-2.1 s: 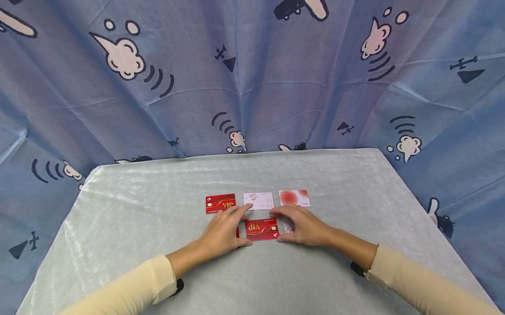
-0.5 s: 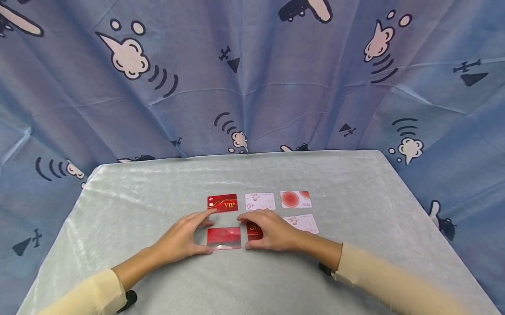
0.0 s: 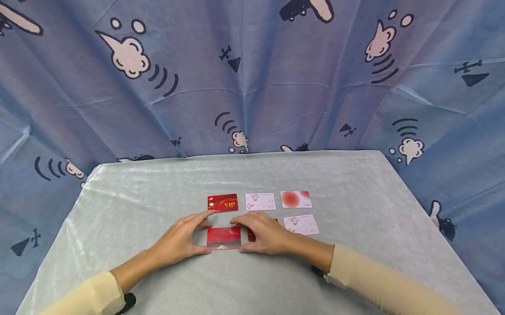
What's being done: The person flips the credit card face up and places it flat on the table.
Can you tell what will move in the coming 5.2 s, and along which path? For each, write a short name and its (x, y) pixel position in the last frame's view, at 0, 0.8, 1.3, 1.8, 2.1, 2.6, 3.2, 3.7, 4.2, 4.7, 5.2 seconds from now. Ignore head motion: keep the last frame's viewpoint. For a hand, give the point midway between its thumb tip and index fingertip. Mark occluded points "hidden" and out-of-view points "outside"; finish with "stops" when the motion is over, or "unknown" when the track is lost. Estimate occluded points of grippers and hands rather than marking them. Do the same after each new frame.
red VIP credit card: (224, 238) (224, 238) (223, 238) (223, 238) (224, 236) (226, 235) (227, 234) (228, 234) (229, 233) (229, 233) (231, 230)
left hand: (222, 231) (221, 231) (222, 230) (222, 229) (225, 227) (228, 225) (231, 224) (233, 224) (232, 224) (232, 225) (228, 222)
right hand: (243, 236) (244, 235) (242, 235) (242, 235) (242, 234) (242, 234) (242, 234) (242, 234) (235, 231) (233, 231) (236, 227)

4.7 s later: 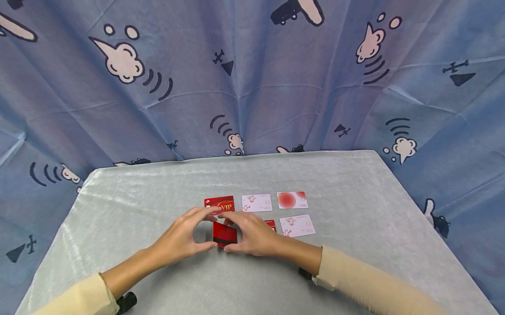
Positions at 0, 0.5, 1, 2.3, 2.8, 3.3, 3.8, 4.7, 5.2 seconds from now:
left hand: (228, 226) (224, 223) (232, 226) (236, 230) (235, 232) (234, 235) (230, 230) (217, 224) (216, 224)
right hand: (229, 232) (232, 229) (229, 225) (223, 229) (218, 226) (217, 226) (223, 223) (239, 222) (240, 225)

